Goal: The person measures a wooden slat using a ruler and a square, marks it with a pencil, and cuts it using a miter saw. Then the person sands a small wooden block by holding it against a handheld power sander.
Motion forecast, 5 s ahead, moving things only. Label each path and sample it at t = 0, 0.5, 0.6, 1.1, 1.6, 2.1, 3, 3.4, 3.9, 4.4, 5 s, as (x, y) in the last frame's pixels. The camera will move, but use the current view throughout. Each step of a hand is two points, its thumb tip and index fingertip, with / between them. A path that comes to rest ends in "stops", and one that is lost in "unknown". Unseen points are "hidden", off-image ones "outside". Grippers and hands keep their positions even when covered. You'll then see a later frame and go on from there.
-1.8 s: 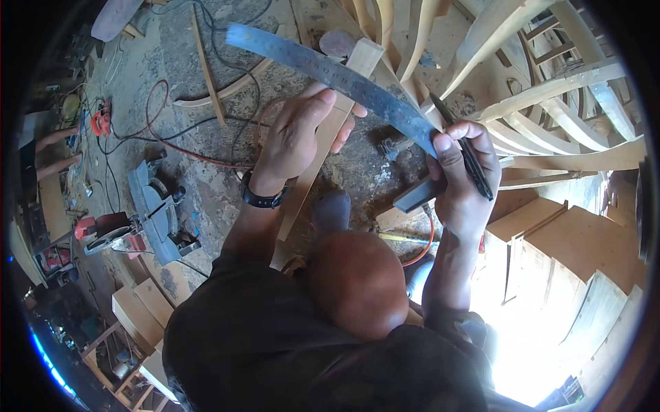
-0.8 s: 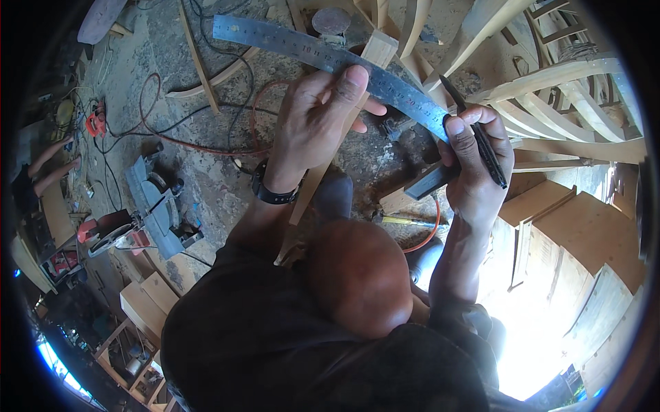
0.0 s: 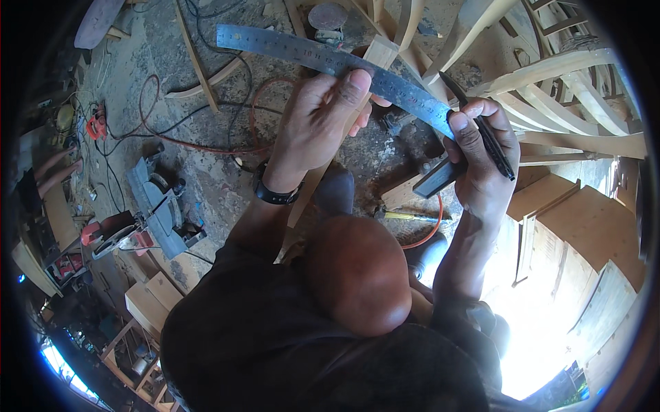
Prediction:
long wooden slat: (330, 152) (335, 153) (336, 154) (335, 155) (335, 154) (336, 156) (332, 162) (383, 61) (386, 63) (382, 61) (378, 60)
steel try square: (369, 78) (375, 82) (376, 82) (374, 83) (374, 81) (378, 79) (374, 78) (360, 71) (353, 73) (350, 72) (363, 76)
black marking pen: (481, 125) (481, 128) (482, 129) (476, 126) (482, 123) (485, 122) (486, 121) (448, 135) (451, 138) (448, 139) (469, 149)
left hand: (363, 73)/(381, 99) (368, 73)/(384, 107) (369, 75)/(384, 107) (364, 75)/(374, 95) (363, 69)/(372, 95) (368, 70)/(377, 94) (365, 71)/(371, 89) (372, 76)/(377, 96) (374, 81)/(374, 104) (372, 81)/(372, 100) (368, 76)/(375, 100)
right hand: (456, 116)/(463, 111) (458, 120)/(461, 113) (457, 121)/(462, 114) (451, 120)/(457, 108) (458, 123)/(465, 107) (461, 123)/(469, 107) (465, 124)/(475, 107) (418, 123)/(425, 98) (424, 127)/(429, 101) (421, 130)/(426, 102) (439, 143)/(444, 121)

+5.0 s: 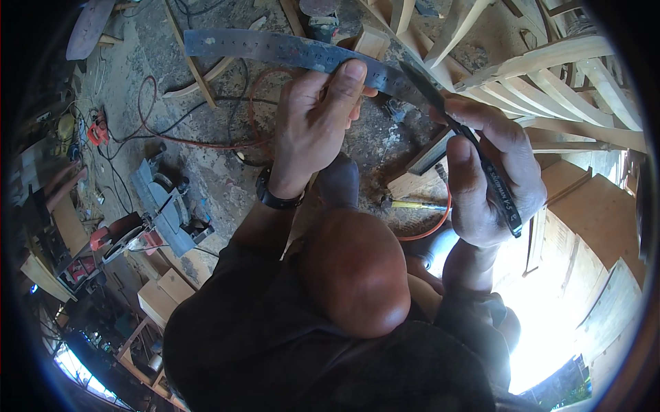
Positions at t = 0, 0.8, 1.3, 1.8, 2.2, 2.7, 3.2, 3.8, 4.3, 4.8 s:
long wooden slat: (369, 44) (328, 148) (173, 191) (148, 307) (169, 270) (204, 245) (206, 239) (196, 237) stops
steel try square: (349, 65) (360, 60) (154, 37) (261, 80) (265, 110) stops
black marking pen: (475, 144) (451, 143) (308, 51) (238, 129) (219, 158) (207, 177) stops
miter saw with red handle: (158, 212) (158, 212) (158, 212) (158, 212) (158, 212) (158, 212) (158, 212) (154, 228) (147, 231) (156, 208)
left hand: (358, 64)/(370, 89) (337, 49)/(366, 73) (134, 154)/(119, 91) (111, 312)/(102, 293) (133, 267)/(133, 253) (170, 224)/(182, 218) (196, 236)/(217, 236) (188, 236)/(197, 238) stops
right hand: (441, 138)/(445, 112) (403, 123)/(414, 103) (297, 76)/(285, 45) (262, 98)/(273, 87) (254, 109)/(254, 96) (219, 234)/(226, 226) (210, 237)/(214, 235) (90, 215)/(92, 213) (102, 219)/(102, 217) (99, 228)/(95, 227)

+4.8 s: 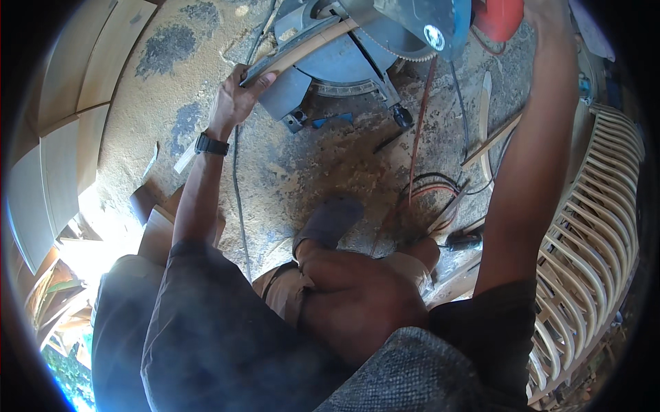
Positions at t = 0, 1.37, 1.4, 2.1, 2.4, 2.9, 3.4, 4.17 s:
miter saw with red handle: (371, 36) (383, 48) stops

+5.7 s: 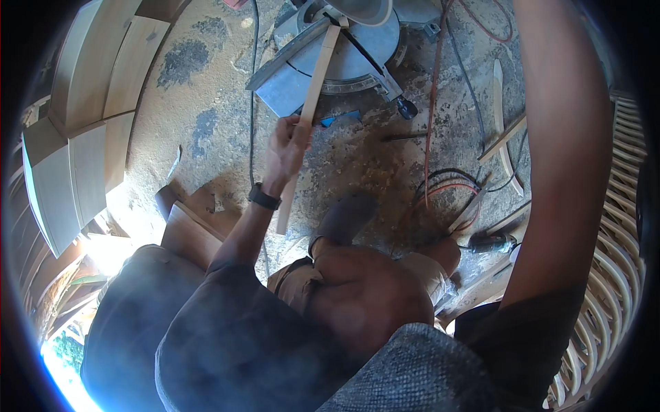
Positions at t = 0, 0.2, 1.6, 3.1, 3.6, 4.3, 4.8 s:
long wooden slat: (306, 118) (324, 120) (305, 110) (271, 80) (275, 76) (278, 74) (256, 82)
miter saw with red handle: (349, 39) (349, 37) (351, 41) hidden hidden (342, 29) (377, 18)
left hand: (303, 120)/(299, 121) (323, 123)/(319, 125) (306, 122)/(298, 106) (261, 84)/(257, 83) (270, 78)/(261, 80) (277, 71)/(260, 75) (259, 79)/(251, 85)

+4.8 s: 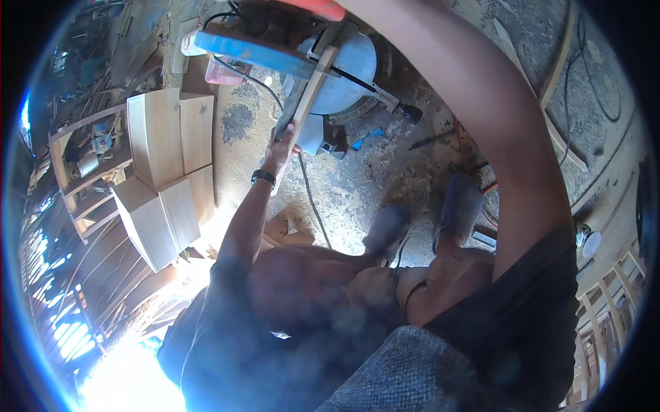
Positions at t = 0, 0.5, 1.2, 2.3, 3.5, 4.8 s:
long wooden slat: (297, 124) (293, 137) (299, 127) stops
miter saw with red handle: (315, 62) (313, 58) (310, 61) (325, 51) (336, 51) (336, 54)

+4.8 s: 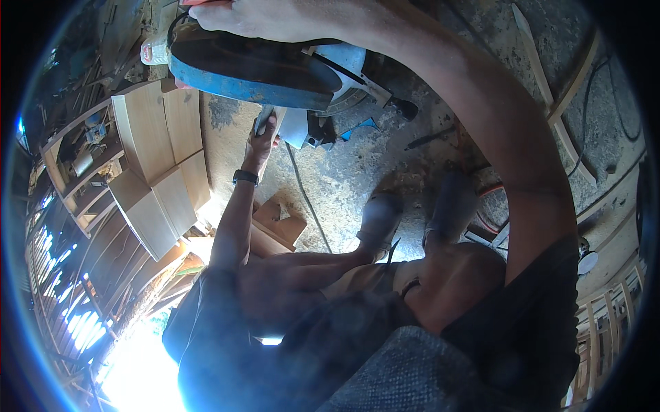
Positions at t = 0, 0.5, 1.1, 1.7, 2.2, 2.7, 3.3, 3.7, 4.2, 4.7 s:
long wooden slat: (277, 118) (277, 120) (277, 119) (278, 118) (277, 118) (275, 119) (285, 104) (287, 108) stops
miter saw with red handle: (287, 70) (284, 73) (284, 73) (284, 72) (282, 73) (298, 72) (278, 89) (298, 86) (308, 75) (304, 80)
left hand: (274, 117)/(276, 120) (272, 117)/(276, 123) (274, 118)/(275, 119) (274, 118)/(274, 120) (273, 118)/(275, 120) (273, 118)/(275, 120) (281, 109)/(281, 105) stops
right hand: (196, 9)/outside (204, 8)/outside (208, 9)/outside (199, 8)/outside (204, 8)/outside (208, 9)/outside outside outside outside (309, 2)/outside

